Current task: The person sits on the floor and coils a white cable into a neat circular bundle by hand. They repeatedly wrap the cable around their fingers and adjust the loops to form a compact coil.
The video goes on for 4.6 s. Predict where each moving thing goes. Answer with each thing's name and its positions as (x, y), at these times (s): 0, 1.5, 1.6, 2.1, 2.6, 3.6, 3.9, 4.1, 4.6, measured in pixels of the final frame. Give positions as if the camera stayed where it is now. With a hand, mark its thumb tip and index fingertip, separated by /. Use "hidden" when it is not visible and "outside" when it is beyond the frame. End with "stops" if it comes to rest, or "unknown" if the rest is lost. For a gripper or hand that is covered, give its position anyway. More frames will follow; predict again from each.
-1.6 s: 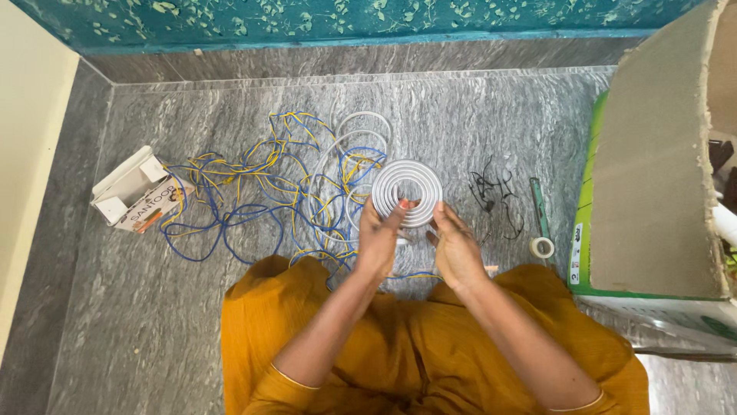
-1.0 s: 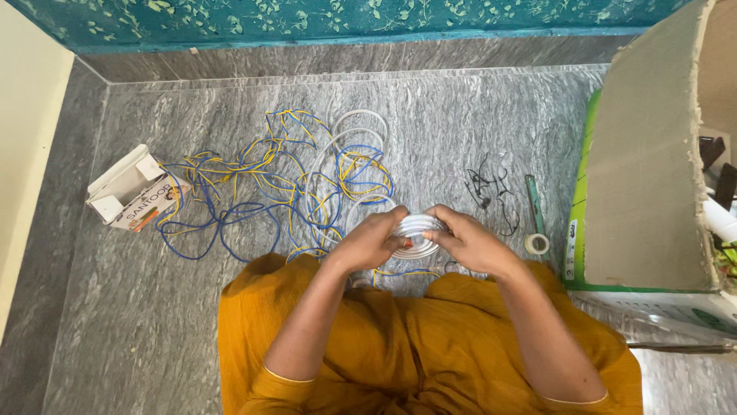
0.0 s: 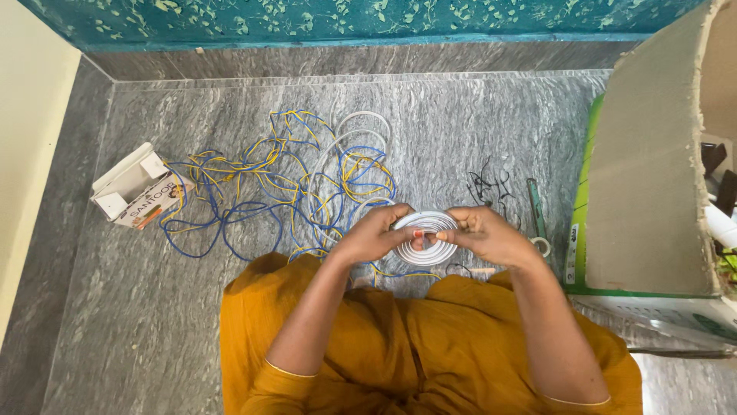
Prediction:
white coiled cable: (425, 237) (436, 213) (434, 212) (423, 214) (427, 219) (435, 230) (437, 232) (438, 230) (450, 220)
left hand: (419, 231)/(417, 232) (419, 213)/(415, 212) (422, 214)/(413, 211) (410, 212)/(406, 205) (415, 215)/(411, 209) (422, 228)/(417, 218) (426, 224)/(424, 217) (424, 217)/(434, 207) (429, 215)/(433, 211)
right hand: (440, 237)/(428, 231) (452, 211)/(445, 209) (451, 210)/(443, 207) (455, 216)/(448, 201) (455, 222)/(443, 206) (450, 235)/(440, 216) (447, 233)/(438, 226) (450, 231)/(439, 221) (464, 220)/(457, 209)

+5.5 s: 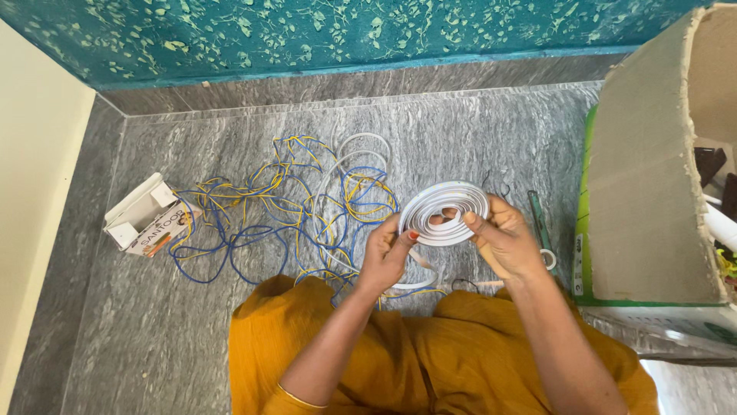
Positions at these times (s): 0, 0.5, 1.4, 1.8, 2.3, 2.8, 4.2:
white coiled cable: (443, 213) (440, 215) (453, 226) (417, 199) (448, 215) (441, 259) (453, 254)
left hand: (415, 231)/(422, 222) (425, 234)/(424, 222) (434, 240)/(435, 229) (408, 215)/(405, 207) (437, 233)/(429, 217) (411, 260)/(418, 243) (434, 263)/(434, 244)
right hand: (469, 216)/(462, 201) (457, 213)/(452, 203) (503, 190)/(478, 187) (442, 219)/(438, 198) (462, 211)/(460, 196) (451, 266)/(443, 256) (460, 249)/(448, 236)

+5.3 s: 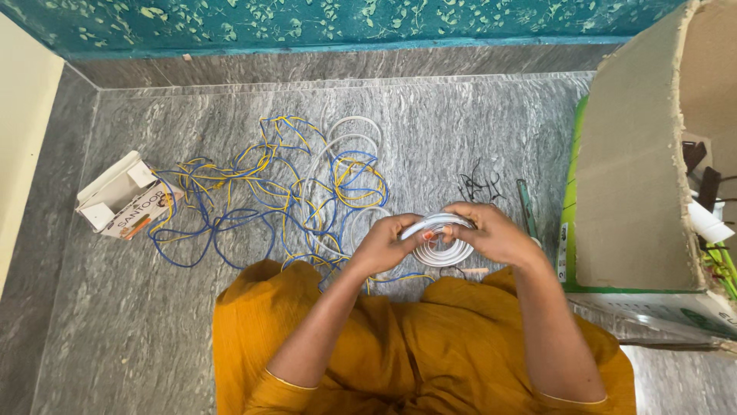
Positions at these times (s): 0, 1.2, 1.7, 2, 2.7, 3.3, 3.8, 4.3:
white coiled cable: (441, 239) (429, 231) (432, 229) (429, 227) (425, 213) (421, 205) (422, 203) (441, 204)
left hand: (428, 235)/(431, 231) (421, 233)/(422, 222) (419, 233)/(421, 220) (418, 230)/(421, 217) (411, 220)/(414, 212) (409, 214)/(413, 206) (411, 214)/(412, 208) (404, 211)/(425, 219)
right hand: (446, 233)/(437, 225) (461, 221)/(450, 204) (455, 238)/(449, 232) (456, 229)/(445, 215) (441, 226)/(434, 216) (442, 208)/(434, 206) (439, 202)/(432, 196) (461, 197)/(452, 199)

